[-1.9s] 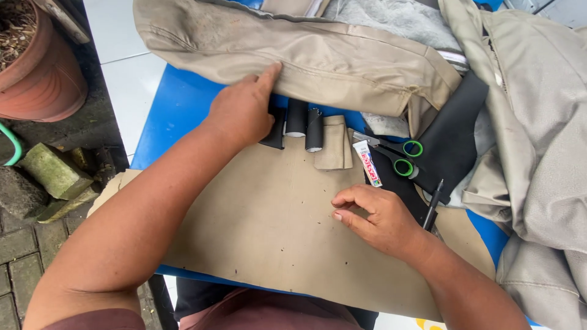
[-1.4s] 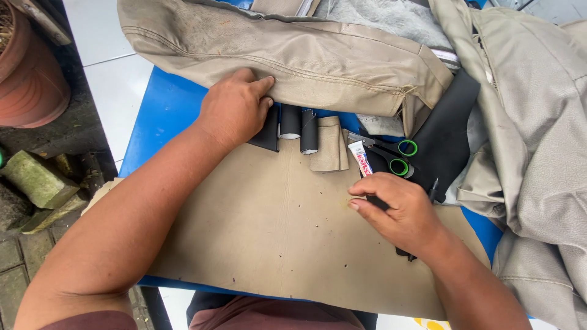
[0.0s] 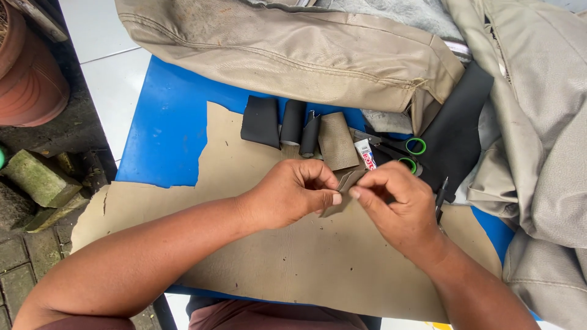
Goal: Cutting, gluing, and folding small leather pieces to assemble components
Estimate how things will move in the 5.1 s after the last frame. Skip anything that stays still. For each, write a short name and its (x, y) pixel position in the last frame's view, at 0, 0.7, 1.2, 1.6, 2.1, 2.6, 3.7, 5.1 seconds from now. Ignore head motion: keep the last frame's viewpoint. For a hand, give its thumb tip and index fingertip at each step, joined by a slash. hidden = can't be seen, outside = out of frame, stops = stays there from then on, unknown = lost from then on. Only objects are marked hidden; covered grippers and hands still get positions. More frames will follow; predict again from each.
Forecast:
beige leather patch: (341, 188) (328, 191) (316, 209) (316, 210) (326, 206) (323, 198) stops
glue tube: (366, 154) (366, 154) (366, 154) (366, 154) (382, 186) (326, 224) (330, 220) (352, 164)
left hand: (340, 198)/(337, 195) (306, 162)/(314, 163) (316, 177)/(323, 181) (318, 176)/(330, 169) (306, 226)/(308, 217) (295, 232)/(306, 208) (296, 231)/(306, 202) (306, 174)/(306, 175)
right hand: (353, 186)/(359, 184) (348, 218)/(352, 216) (345, 212)/(334, 208) (383, 171)/(385, 158) (370, 204)/(378, 185) (316, 232)/(322, 225) (324, 226)/(326, 223) (341, 200)/(349, 204)

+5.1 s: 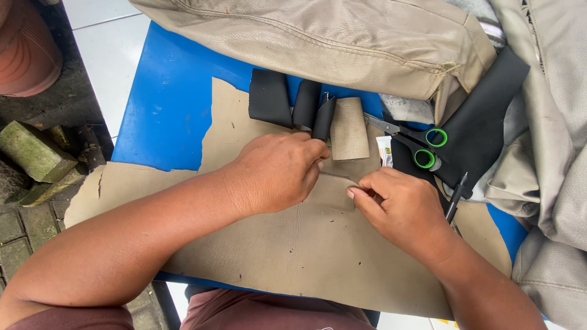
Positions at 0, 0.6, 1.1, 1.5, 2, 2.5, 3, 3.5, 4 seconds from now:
beige leather patch: (332, 191) (331, 193) (332, 189) (326, 191) (328, 192) (330, 138) (306, 121) (276, 100) (276, 100)
long beige leather patch: (349, 128) (349, 128) (349, 128) (349, 128) (349, 128) (349, 128) (350, 126) (359, 130) (355, 162)
left hand: (318, 161)/(317, 162) (308, 203)/(305, 198) (318, 196)/(306, 186) (307, 197)/(295, 187) (305, 188)/(303, 186) (313, 143)/(324, 131) (296, 95)/(292, 68) (332, 148)/(324, 154) (338, 158)/(349, 119)
right hand: (353, 190)/(361, 195) (345, 192)/(345, 193) (335, 196)/(344, 188) (345, 203)/(349, 187) (344, 204)/(345, 197) (364, 176)/(367, 161) (369, 147)/(367, 149) (388, 151)/(381, 147) (389, 181)/(386, 176)

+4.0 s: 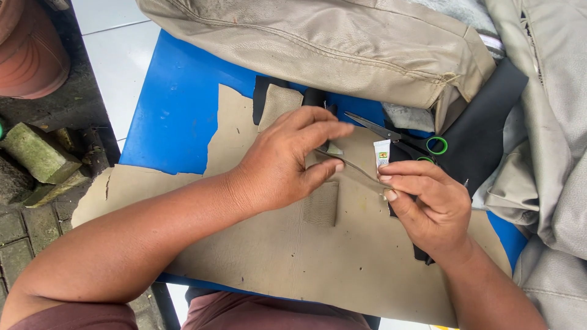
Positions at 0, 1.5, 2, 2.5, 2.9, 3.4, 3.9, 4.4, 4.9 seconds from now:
long beige leather patch: (356, 169) (358, 212) (359, 182) (357, 201) (352, 192) (337, 118) (351, 132) (358, 189) (323, 224)
left hand: (339, 164)/(350, 127) (353, 208)/(375, 188) (322, 185)/(343, 145) (360, 183)/(337, 180) (336, 182)/(336, 186) (301, 133)/(293, 137) (317, 149)/(314, 151) (312, 210)/(314, 217) (315, 211)/(321, 211)
right hand: (389, 188)/(386, 183) (350, 233)/(364, 204) (392, 194)/(384, 191) (378, 199)/(378, 196) (380, 201)/(382, 199) (338, 221)/(341, 193) (399, 171)/(386, 162) (388, 180)/(391, 158) (339, 229)/(337, 229)

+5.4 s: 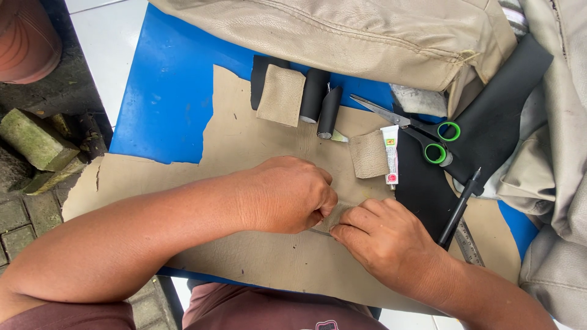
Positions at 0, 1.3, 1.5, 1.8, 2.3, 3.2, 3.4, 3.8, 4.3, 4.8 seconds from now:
long beige leather patch: (332, 217) (338, 219) (338, 218) (365, 198) (380, 161) (366, 115) stops
small beige leather patch: (369, 154) (369, 154) (369, 154) (369, 154) (369, 154) (369, 154) (380, 164) (379, 189) (389, 170) (371, 172)
left hand: (318, 216)/(319, 218) (320, 226)/(316, 193) (326, 222)/(331, 198) (347, 206)/(375, 168) (348, 159)/(354, 114) (349, 159)/(357, 148) (351, 164)/(357, 145) (374, 189)/(381, 192) (376, 208)/(373, 213) (341, 171)/(355, 144)
right hand: (336, 228)/(337, 231) (354, 235)/(351, 235) (348, 219)/(348, 197) (370, 208)/(369, 199) (407, 167)/(400, 162) (379, 162)/(377, 159) (409, 157)/(406, 157) (389, 186)/(387, 181) (417, 157)/(413, 152) (414, 149)/(415, 141)

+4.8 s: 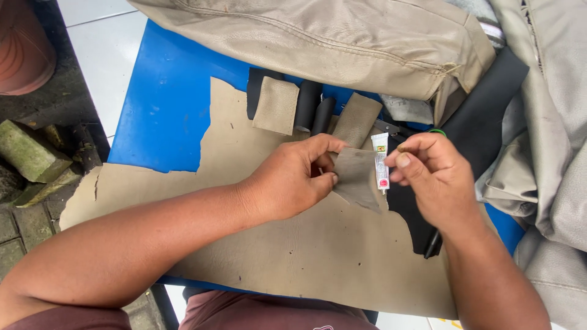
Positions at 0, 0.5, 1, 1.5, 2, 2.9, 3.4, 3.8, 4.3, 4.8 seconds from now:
small beige leather patch: (357, 178) (342, 199) (336, 200) (336, 201) (336, 200) (343, 182) (336, 192) (336, 190) (340, 190) (341, 190)
glue tube: (382, 162) (395, 164) (366, 220) (362, 216) (363, 214) (391, 160) stops
left hand: (331, 178)/(344, 152) (323, 199)/(348, 151) (318, 201)/(330, 185) (311, 195)/(322, 190) (312, 197)/(321, 188) (316, 173)/(326, 173) (321, 184)/(319, 189) (322, 187)/(313, 189) (326, 201)/(326, 177) (323, 197)/(319, 173)
right hand: (400, 156)/(401, 148) (381, 179)/(377, 158) (347, 226)/(349, 215) (346, 217)/(345, 214) (346, 215)/(344, 214) (369, 188)/(371, 156) (349, 195)/(348, 196) (350, 194)/(348, 194) (349, 201)/(355, 194) (346, 203)/(352, 174)

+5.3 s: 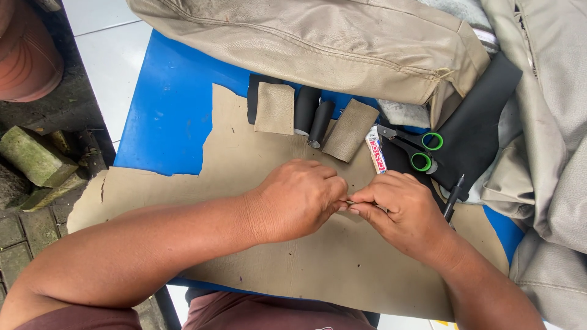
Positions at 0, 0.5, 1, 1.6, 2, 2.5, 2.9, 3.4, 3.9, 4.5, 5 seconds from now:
small beige leather patch: (349, 204) (363, 139) (348, 127) stops
black leather scrap with white backing: (401, 164) (401, 164) (401, 164) (401, 164) (402, 160) (401, 211) (354, 228) (348, 232) (332, 254) (349, 172) (306, 116)
green-handled scissors: (404, 139) (404, 139) (404, 139) (404, 139) (404, 139) (404, 139) (404, 139) (404, 139) (404, 139) (431, 132) (423, 160)
left hand: (339, 203)/(332, 198) (338, 203)/(334, 192) (336, 213)/(344, 194) (337, 214)/(345, 197) (339, 211)/(343, 196) (357, 247)/(373, 164) (304, 206)/(328, 201) (322, 211)/(321, 198) (321, 237)/(317, 231) (334, 182)/(344, 173) (307, 121)/(311, 108)
right hand: (352, 205)/(349, 202) (378, 153)/(376, 139) (408, 141)/(413, 128) (409, 166)/(429, 150) (413, 186)/(411, 177) (430, 204)/(422, 188) (391, 217)/(375, 210) (368, 179)/(361, 162) (445, 177)/(442, 166) (447, 160)/(459, 151) (447, 190)/(438, 189)

